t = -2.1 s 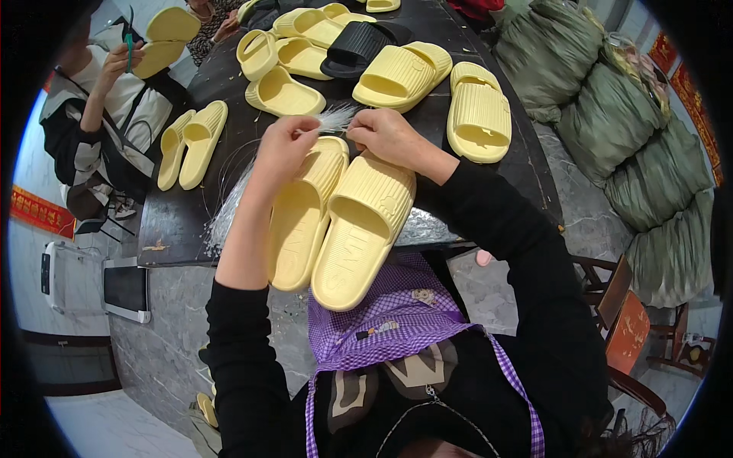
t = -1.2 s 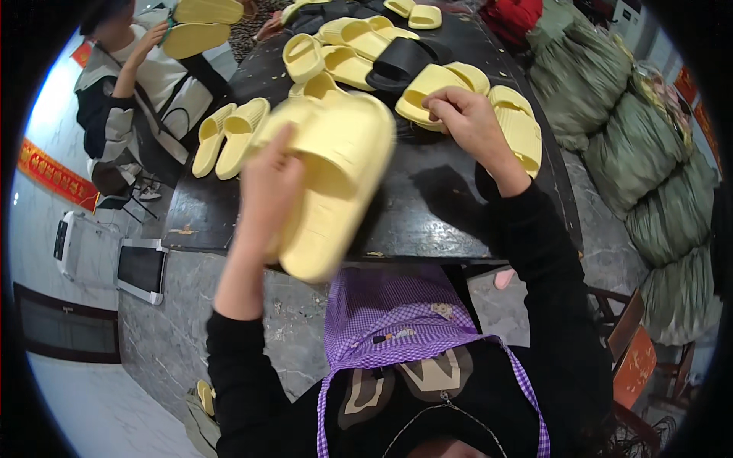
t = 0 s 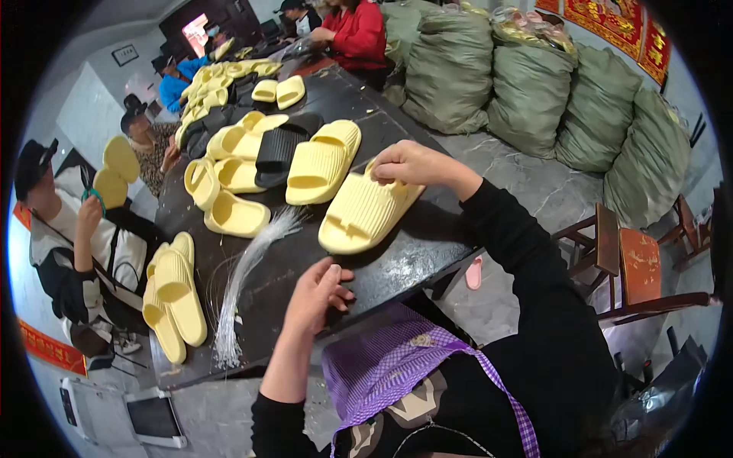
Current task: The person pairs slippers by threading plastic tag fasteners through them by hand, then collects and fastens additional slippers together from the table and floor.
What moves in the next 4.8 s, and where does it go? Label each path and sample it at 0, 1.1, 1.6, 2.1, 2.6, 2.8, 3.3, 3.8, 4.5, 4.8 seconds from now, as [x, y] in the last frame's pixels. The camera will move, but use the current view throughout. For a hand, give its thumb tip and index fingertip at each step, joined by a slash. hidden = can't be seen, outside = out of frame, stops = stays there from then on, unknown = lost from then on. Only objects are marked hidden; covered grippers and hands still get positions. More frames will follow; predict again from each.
yellow ribbed slipper: [359, 220] [335, 230] [297, 242] [285, 248] [281, 252] [285, 254] [289, 286] [281, 352] hidden hidden
yellow ribbed slipper: [387, 185] [379, 189] [343, 193] [336, 198] [337, 203] [338, 203] [381, 194] [387, 261] [371, 279] [374, 276]
left hand: [334, 264]/[337, 260] [309, 269]/[315, 265] [271, 288]/[272, 280] [265, 291]/[265, 284] [263, 294]/[264, 287] [266, 293]/[267, 286] [219, 290]/[226, 285] [240, 280]/[259, 261] unknown
right hand: [384, 165]/[382, 166] [416, 158]/[406, 152] [379, 160]/[369, 151] [373, 166]/[363, 156] [374, 171]/[363, 160] [374, 170]/[364, 160] [394, 118]/[381, 111] [317, 185]/[299, 199] [301, 207]/[295, 222] [309, 216]/[297, 227]

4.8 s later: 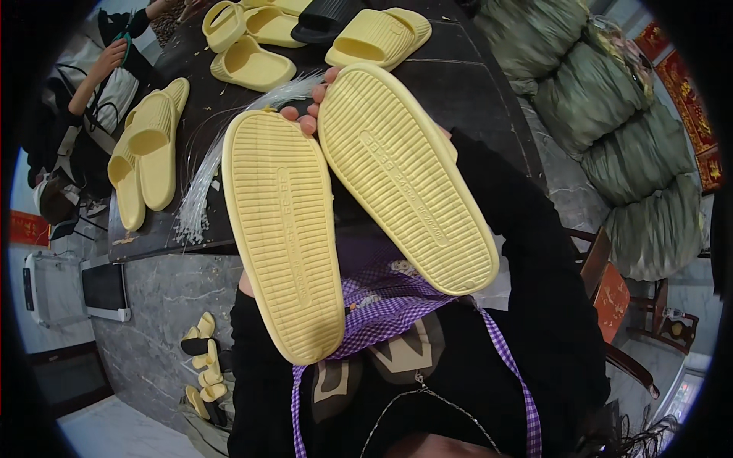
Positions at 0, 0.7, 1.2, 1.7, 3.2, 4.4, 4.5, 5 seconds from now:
yellow ribbed slipper: hidden hidden hidden [286, 203] [310, 187] stops
yellow ribbed slipper: [407, 179] [417, 176] [399, 175] [422, 149] [379, 157] stops
right hand: [358, 77]/[337, 84] [378, 66]/[338, 70] [362, 77]/[329, 73] [376, 58]/[365, 61] [347, 80]/[340, 79] [330, 98]/[327, 98] [331, 99]/[328, 99] [343, 92]/[338, 91]

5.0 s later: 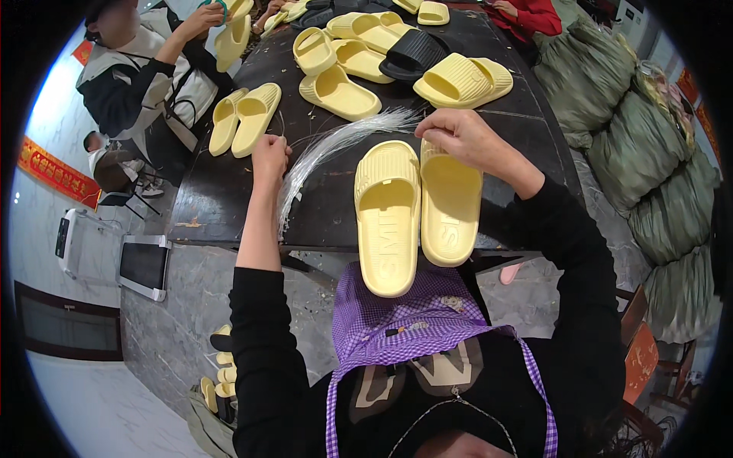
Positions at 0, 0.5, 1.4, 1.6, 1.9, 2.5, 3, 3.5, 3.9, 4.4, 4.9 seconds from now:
thin clear plastic tag fastener: [283, 128] [294, 129] [290, 141] [289, 145] [262, 128] [412, 162] [423, 241] [445, 258] [435, 269] [426, 235] [423, 184]
left hand: [284, 139]/[285, 144] [291, 153]/[290, 156] [284, 161]/[281, 161] [276, 159]/[274, 157] [262, 139]/[253, 126] [399, 176]/[397, 173] [413, 247]/[404, 262] [433, 264]/[424, 280] [427, 283]/[417, 300] [422, 253]/[416, 267] [416, 211]/[416, 214]
right hand: [427, 134]/[422, 133] [331, 118]/[326, 118] [363, 70]/[363, 69] [387, 59]/[387, 59] [421, 86]/[423, 84] [462, 141]/[453, 132] [517, 134]/[507, 131] [515, 136]/[506, 132] unknown

